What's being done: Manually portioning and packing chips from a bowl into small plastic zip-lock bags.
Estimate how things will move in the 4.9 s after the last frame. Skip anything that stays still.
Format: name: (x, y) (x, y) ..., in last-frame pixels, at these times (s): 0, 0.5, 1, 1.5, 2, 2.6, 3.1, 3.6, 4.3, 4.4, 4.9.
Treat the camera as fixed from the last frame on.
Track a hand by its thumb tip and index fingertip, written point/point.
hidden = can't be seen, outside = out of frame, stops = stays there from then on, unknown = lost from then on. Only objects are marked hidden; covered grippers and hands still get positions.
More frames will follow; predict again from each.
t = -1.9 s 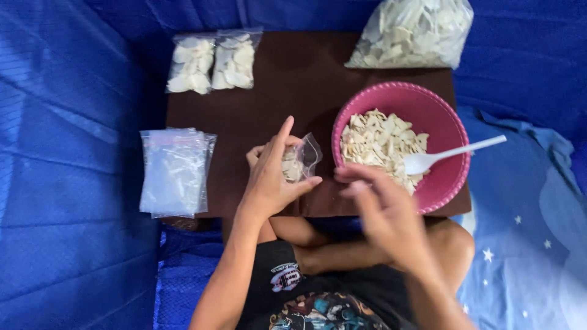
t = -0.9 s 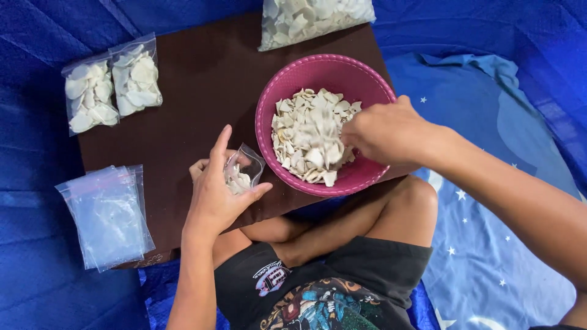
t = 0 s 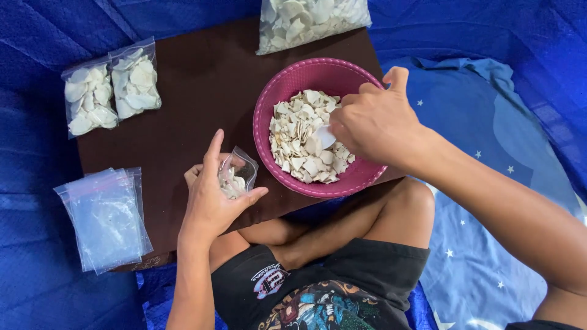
white plastic spoon: (330, 135) (342, 129) (236, 156) (331, 136) (322, 158) (317, 157) (327, 152) (257, 149) (334, 148) stops
small zip-lock bag of chips: (234, 178) (233, 179) (233, 176) (232, 177) (234, 177) (233, 177) (231, 178) (229, 178) (187, 182) (184, 182) (178, 185)
left hand: (262, 196)/(221, 134) (262, 198)/(220, 135) (263, 196)/(218, 133) (263, 197)/(221, 135) (262, 198)/(222, 136) (261, 200)/(222, 138) (259, 200)/(220, 137) (260, 197)/(218, 135) (224, 171)/(157, 128) (210, 164)/(146, 132) (155, 167)/(125, 146)
right hand: (335, 121)/(351, 127) (326, 141)/(351, 117) (245, 149)/(261, 133) (338, 122)/(355, 122) (322, 150)/(338, 151) (316, 150)/(328, 153) (327, 148)/(341, 148) (259, 140)/(283, 137) (294, 157)/(269, 136) (234, 214)/(219, 174) (184, 155)/(178, 137)

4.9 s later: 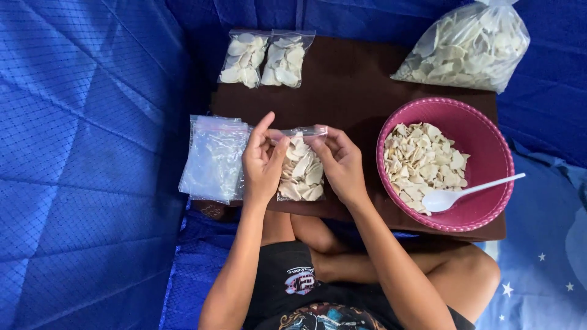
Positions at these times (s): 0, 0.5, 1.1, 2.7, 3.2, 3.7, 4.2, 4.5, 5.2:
small zip-lock bag of chips: (301, 165) (302, 159) (307, 153) (317, 168) (317, 168) (317, 168) (317, 168) (317, 168) (299, 174)
left hand: (287, 141)/(272, 114) (295, 142)/(294, 136) (298, 135)/(287, 104) (264, 179)/(262, 164) (294, 195)/(328, 152) (325, 204)/(343, 161) unknown
right hand: (313, 142)/(314, 126) (321, 136)/(313, 141) (320, 136)/(311, 132) (322, 212)/(322, 177) (408, 217)/(397, 171) (408, 217)/(389, 174) (476, 236)/(471, 182) (393, 215)/(391, 171) (325, 151)/(340, 128)

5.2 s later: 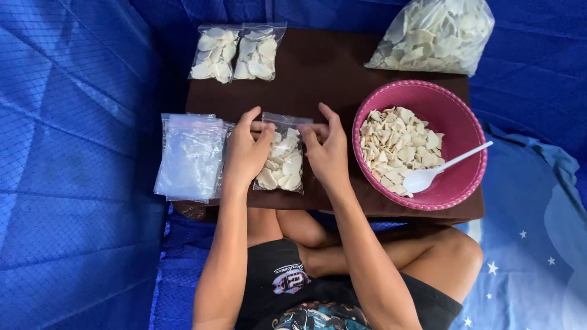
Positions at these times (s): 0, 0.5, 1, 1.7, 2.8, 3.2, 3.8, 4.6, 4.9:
white plastic spoon: (441, 168) (441, 168) (441, 168) (472, 170) (459, 180) (402, 151) (429, 145) (456, 183) (432, 160)
small zip-lock bag of chips: (282, 154) (291, 136) (312, 136) (349, 169) stops
left hand: (270, 127)/(257, 111) (284, 135)/(253, 94) (338, 152)/(304, 102) (351, 191)/(360, 138) (348, 193)/(351, 136) stops
right hand: (306, 129)/(322, 106) (313, 131)/(315, 114) (349, 137)/(349, 123) (503, 173)/(495, 171) (442, 191)/(473, 173) (385, 163)/(428, 143) (434, 135)/(458, 133) (448, 188)/(466, 178) (416, 169)/(441, 159)

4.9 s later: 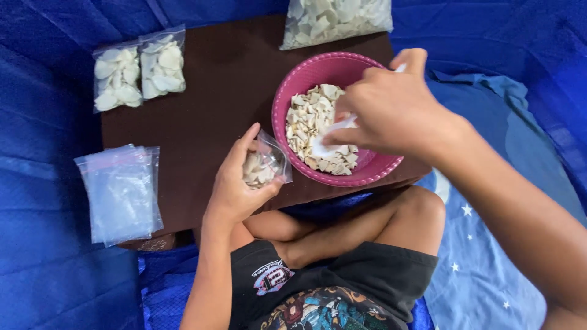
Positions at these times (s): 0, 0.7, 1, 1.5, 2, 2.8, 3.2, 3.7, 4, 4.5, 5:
white plastic spoon: (343, 127) (334, 159) (300, 176) (354, 164) (380, 141) (362, 141) (363, 132) (328, 119) (267, 133) (353, 124) (353, 124)
small zip-lock bag of chips: (263, 165) (258, 173) (218, 200) (274, 179) (253, 172) (257, 171) (256, 171) (258, 169) (255, 167) (213, 173) (201, 166)
left hand: (279, 185)/(258, 128) (275, 189)/(251, 136) (235, 216)/(204, 153) (289, 197)/(268, 136) (272, 180)/(228, 131) (276, 181)/(235, 131) (274, 181)/(234, 131) (272, 182)/(234, 130) (270, 180)/(227, 129) (219, 165)/(163, 127) (175, 162)/(148, 141)
right hand: (329, 141)/(351, 123) (346, 160)/(347, 156) (317, 193)/(301, 177) (369, 179)/(360, 164) (407, 140)/(389, 149) (378, 139)/(376, 143) (349, 139)/(365, 129) (306, 136)/(330, 115) (273, 120)/(278, 123) (280, 163)/(262, 140) (200, 143)/(195, 140)

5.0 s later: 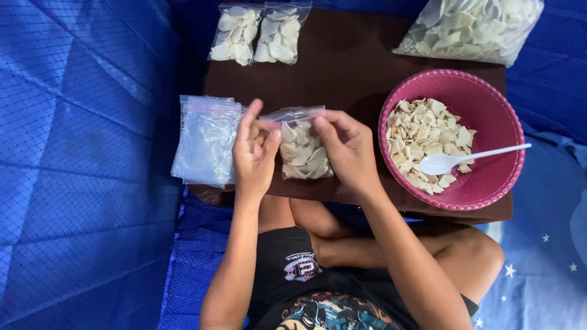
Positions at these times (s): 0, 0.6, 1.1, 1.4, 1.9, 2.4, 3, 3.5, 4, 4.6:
small zip-lock bag of chips: (303, 144) (305, 142) (303, 142) (304, 144) (303, 145) (300, 139) (299, 143) (299, 144) (306, 130) (285, 148)
left hand: (279, 132)/(261, 104) (292, 122)/(286, 114) (291, 123)/(293, 119) (290, 125)/(294, 122) (289, 125)/(293, 123) (281, 116)/(288, 114) (271, 114)/(288, 113) (276, 114)/(288, 117) (277, 126)/(276, 105) (279, 148)/(258, 119)
right hand: (315, 122)/(309, 118) (305, 116)/(309, 112) (315, 119)/(309, 117) (317, 123)/(310, 121) (318, 122)/(312, 120) (318, 113)/(309, 113) (318, 115)/(309, 119) (326, 109)/(320, 114) (333, 107)/(328, 109) (320, 140)/(325, 125)

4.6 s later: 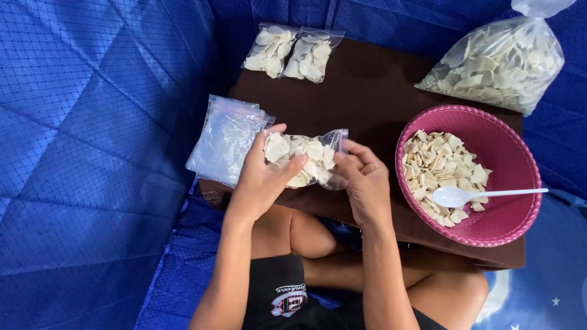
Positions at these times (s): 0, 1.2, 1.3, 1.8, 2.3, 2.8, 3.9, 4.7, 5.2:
small zip-lock bag of chips: (305, 159) (314, 145) (315, 145) (314, 149) (318, 144) (320, 145) (314, 143) (321, 142) (325, 146)
left hand: (301, 156)/(284, 128) (299, 150)/(288, 122) (293, 146)/(284, 120) (295, 146)/(275, 115) (320, 160)/(320, 139) (324, 160)/(318, 136) (326, 181)/(322, 155) (339, 178)/(365, 124) (333, 188)/(364, 122)
right hand: (338, 157)/(345, 144) (348, 157)/(368, 135) (349, 156)/(368, 136) (348, 157)/(356, 141) (348, 157)/(348, 146) (347, 156)/(348, 146) (349, 159)/(346, 149) (348, 160)/(361, 140) (352, 158)/(369, 129)

